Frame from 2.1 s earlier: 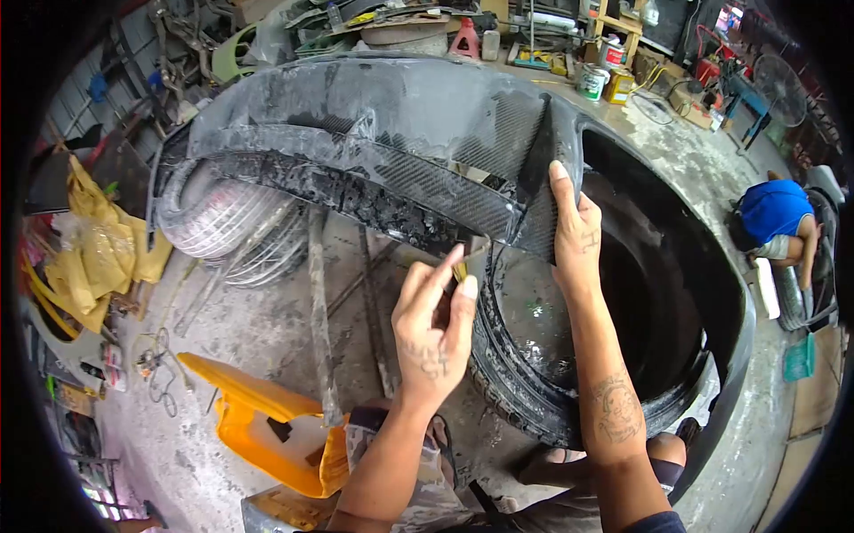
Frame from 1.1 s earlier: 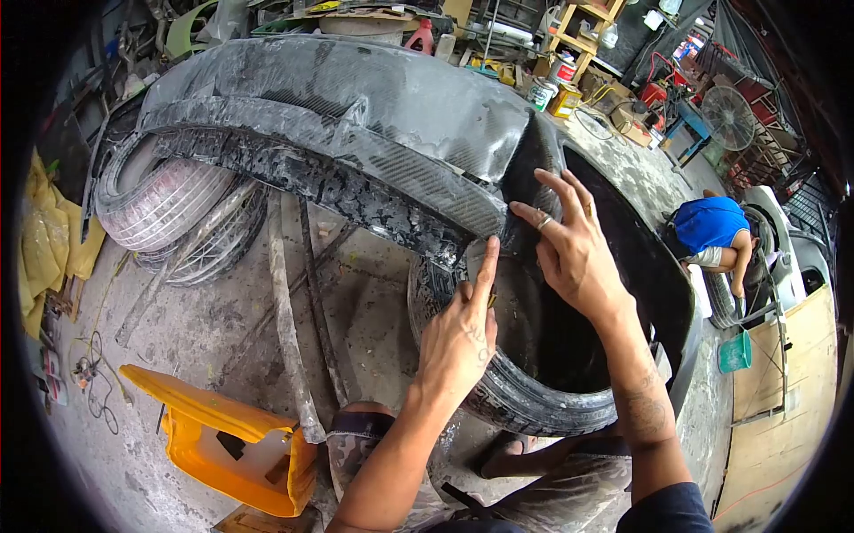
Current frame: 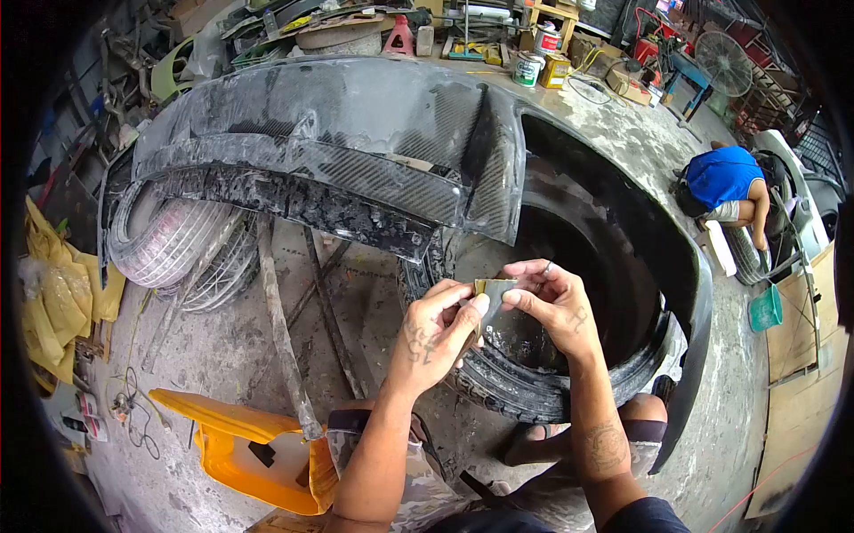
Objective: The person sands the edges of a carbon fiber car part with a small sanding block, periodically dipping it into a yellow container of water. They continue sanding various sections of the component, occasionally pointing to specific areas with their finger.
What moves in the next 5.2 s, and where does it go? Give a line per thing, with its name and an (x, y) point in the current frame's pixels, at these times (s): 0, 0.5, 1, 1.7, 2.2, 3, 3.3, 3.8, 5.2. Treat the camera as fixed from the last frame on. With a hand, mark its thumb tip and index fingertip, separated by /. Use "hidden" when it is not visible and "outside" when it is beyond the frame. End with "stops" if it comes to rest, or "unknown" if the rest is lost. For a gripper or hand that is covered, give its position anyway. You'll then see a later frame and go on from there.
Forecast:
small sanding block wrapped in sandpaper: (491, 298) (492, 293) (495, 288) (501, 281) (498, 288) (499, 287) (496, 286) (421, 265) (392, 257)
left hand: (486, 298)/(488, 289) (492, 304)/(479, 271) (493, 298)/(490, 281) (492, 292)/(505, 295) (475, 291)/(494, 300) (482, 291)/(497, 307) (477, 292)/(497, 301) (407, 271)/(435, 268) (385, 269)/(404, 256)
right hand: (506, 295)/(504, 268) (508, 287)/(513, 276) (518, 280)/(518, 270) (518, 276)/(512, 257) (519, 278)/(519, 253) (516, 286)/(525, 267) (511, 286)/(521, 262) (527, 212)/(485, 161) (531, 239)/(483, 180)

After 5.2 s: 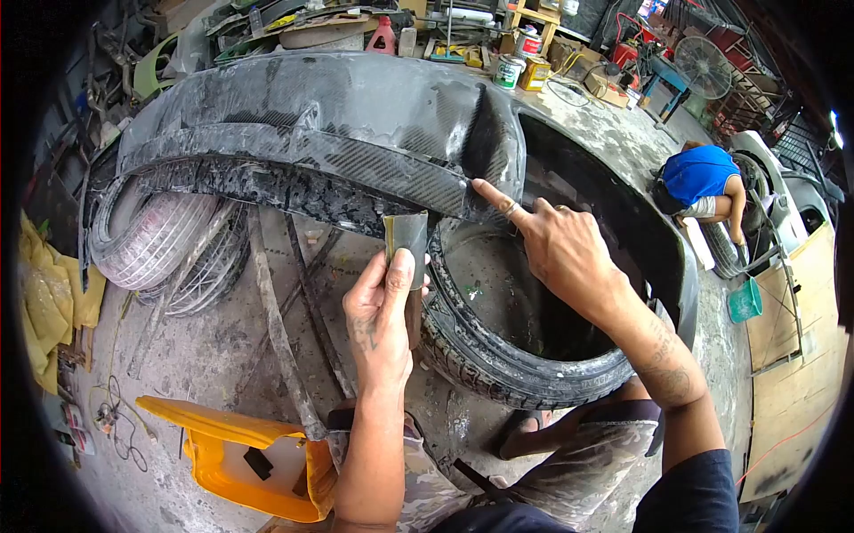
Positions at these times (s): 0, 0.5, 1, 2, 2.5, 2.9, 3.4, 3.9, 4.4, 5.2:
small sanding block wrapped in sandpaper: (406, 245) (411, 243) (420, 247) (429, 257) (432, 255) (433, 251) (427, 251) (431, 254) (294, 299) (354, 270)
left hand: (400, 256)/(416, 244) (413, 255)/(400, 232) (422, 262)/(411, 240) (430, 273)/(420, 247) (436, 267)/(429, 248) (439, 260)/(431, 243) (430, 265)/(419, 242) (434, 266)/(421, 243) (300, 317)/(270, 285) (280, 437)/(279, 439)
right hand: (534, 228)/(490, 173) (505, 173)/(501, 180) (491, 244)/(486, 222) (529, 191)/(506, 190) (496, 204)/(489, 177) (497, 209)/(488, 186) (497, 212)/(483, 187) (500, 211)/(485, 187) (501, 210)/(489, 187) (506, 202)/(492, 184)

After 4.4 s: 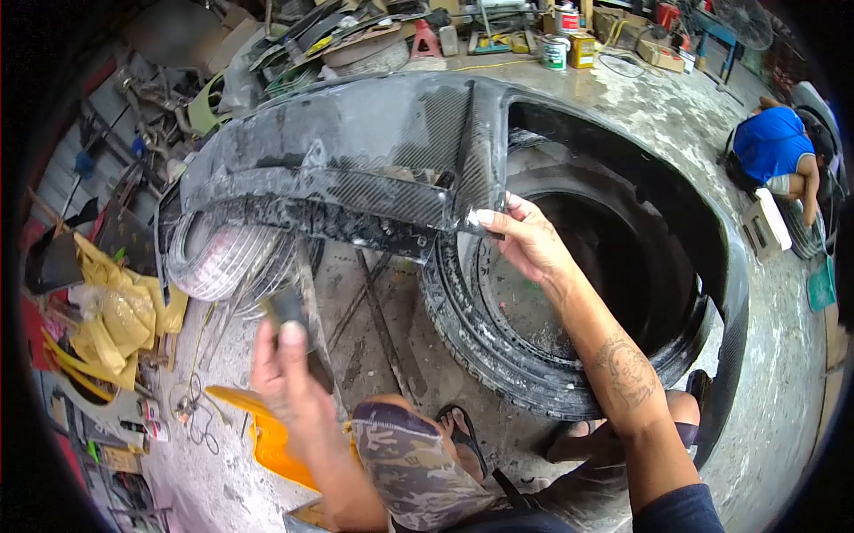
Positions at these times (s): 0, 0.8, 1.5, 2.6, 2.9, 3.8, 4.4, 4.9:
small sanding block wrapped in sandpaper: (287, 312) (325, 289) (364, 267) (460, 183) (470, 203) (393, 238) (395, 236) (451, 174)
left hand: (287, 325)/(272, 302) (340, 425)/(339, 427) (370, 280)/(361, 242) (467, 205)/(450, 174) (472, 211)/(458, 175) (395, 244)/(394, 236) (400, 244)/(393, 232) (457, 193)/(452, 182)
right hand: (483, 216)/(472, 193) (485, 208)/(475, 190) (504, 170)/(474, 182) (501, 157)/(467, 188) (498, 154)/(464, 187) (452, 184)/(473, 168) (478, 159)/(486, 173) (497, 160)/(479, 190)

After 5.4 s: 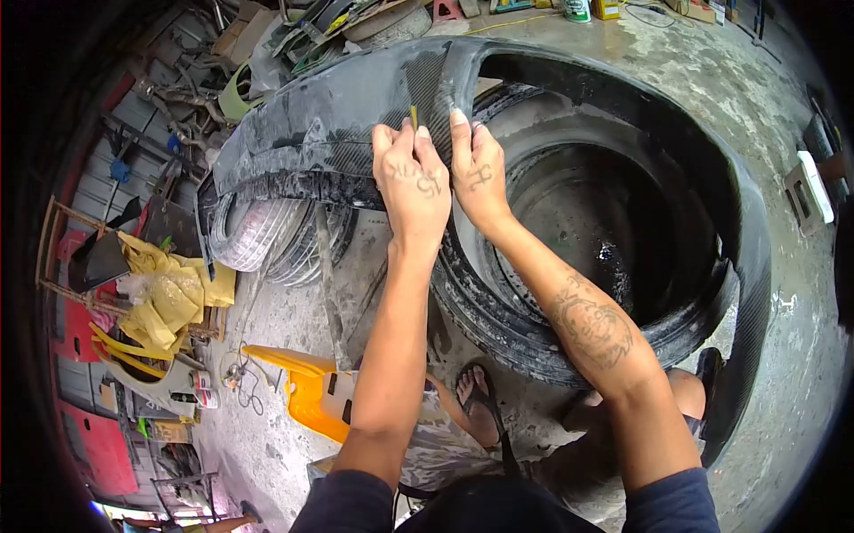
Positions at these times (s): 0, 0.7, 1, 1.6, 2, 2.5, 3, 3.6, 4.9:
small sanding block wrapped in sandpaper: (415, 120) (368, 159) (424, 133) (377, 143) (434, 144) (390, 155) (419, 127) (412, 124) (349, 386)
carbon fiber car bumper: (374, 109) (370, 114) (374, 116) (369, 117) (372, 119) (368, 116) (373, 119) (369, 119) (336, 135)
left hand: (421, 130)/(417, 126) (380, 165)/(377, 155) (433, 150)/(416, 129) (389, 155)/(380, 137) (440, 157)/(423, 128) (394, 166)/(385, 148) (423, 139)/(410, 119) (412, 134)/(414, 135) (349, 387)/(346, 382)
right hand: (455, 110)/(459, 143) (461, 108)/(453, 138) (463, 110)/(456, 143) (463, 111)/(452, 144) (464, 109)/(459, 144) (461, 112)/(447, 140) (466, 111)/(456, 144) (464, 113)/(454, 144) (410, 151)/(440, 135)

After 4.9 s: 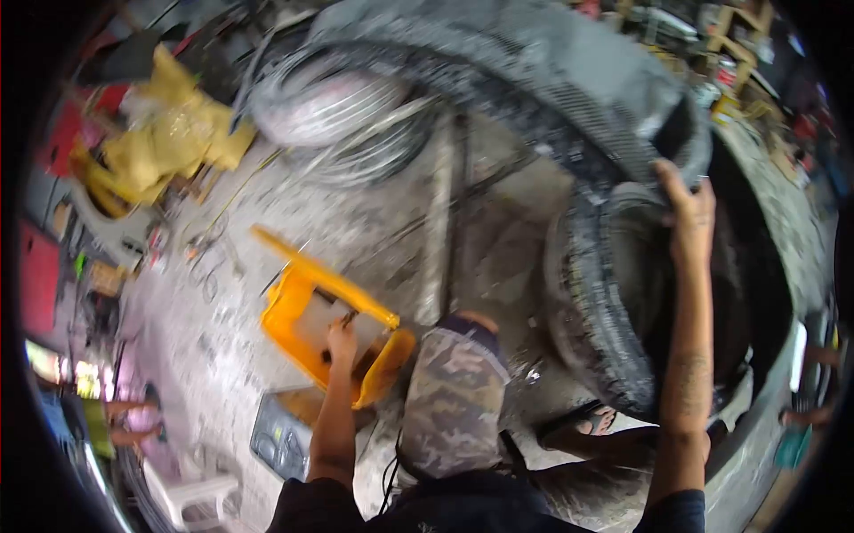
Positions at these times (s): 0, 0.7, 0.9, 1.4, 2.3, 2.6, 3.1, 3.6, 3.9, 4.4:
small sanding block wrapped in sandpaper: (347, 320) (290, 289) (528, 171) (694, 154) (625, 153) (623, 157) (662, 159) (676, 162) (672, 152) (658, 181)
carbon fiber car bumper: (580, 80) (627, 103) (631, 102) (635, 96) (632, 99) (617, 89) (619, 94) (634, 102) stops
left hand: (347, 321)/(345, 314) (295, 306)/(295, 295) (521, 179)/(527, 154) (689, 162)/(698, 136) (629, 161)/(620, 132) (629, 164)/(621, 137) (666, 171)/(657, 161) (681, 171)/(664, 174) (678, 161)/(665, 160) (659, 192)/(648, 189)
right hand: (661, 161)/(669, 162) (666, 166)/(671, 155) (673, 163)/(677, 157) (704, 162)/(671, 170) (710, 159)/(678, 161) (664, 149)/(677, 149) (696, 164)/(666, 174) (700, 160)/(675, 172) (697, 160)/(672, 175) (696, 162)/(672, 179)

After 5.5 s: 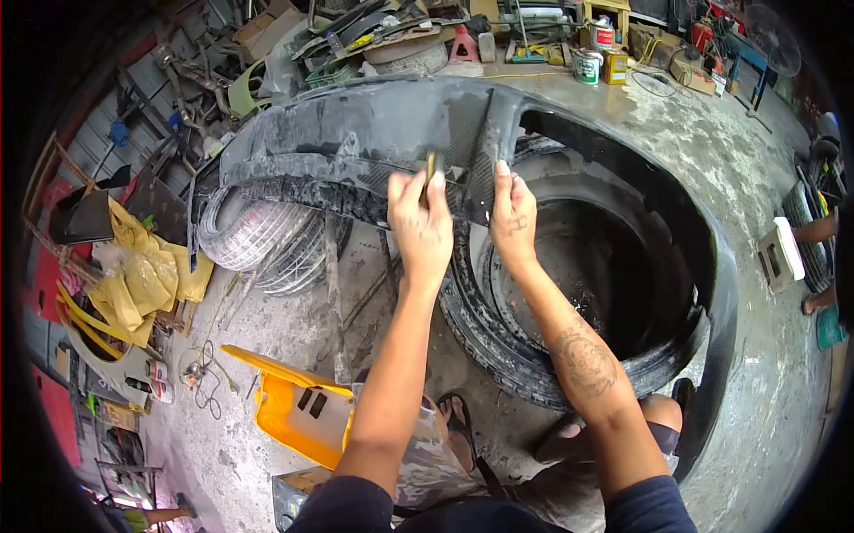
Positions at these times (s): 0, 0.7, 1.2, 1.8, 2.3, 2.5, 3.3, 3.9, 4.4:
small sanding block wrapped in sandpaper: (434, 167) (428, 186) (427, 184) (428, 184) (428, 187) (427, 183) (480, 202) (429, 193) (429, 183)
carbon fiber car bumper: (416, 137) (401, 144) (398, 147) (398, 147) (398, 147) (406, 144) (423, 148) (421, 134) (421, 135)
left hand: (437, 172)/(432, 165) (435, 194)/(421, 175) (433, 192)/(419, 175) (433, 193)/(420, 176) (433, 192)/(421, 173) (434, 193)/(421, 173) (479, 216)/(476, 187) (429, 204)/(421, 195) (434, 194)/(420, 171)
right hand: (500, 160)/(492, 184) (453, 205)/(497, 170) (511, 204)/(463, 176) (516, 217)/(458, 186) (514, 215)/(500, 184) (507, 137)/(503, 162) (502, 128)/(502, 175) (521, 136)/(490, 166) (483, 139)/(476, 160)

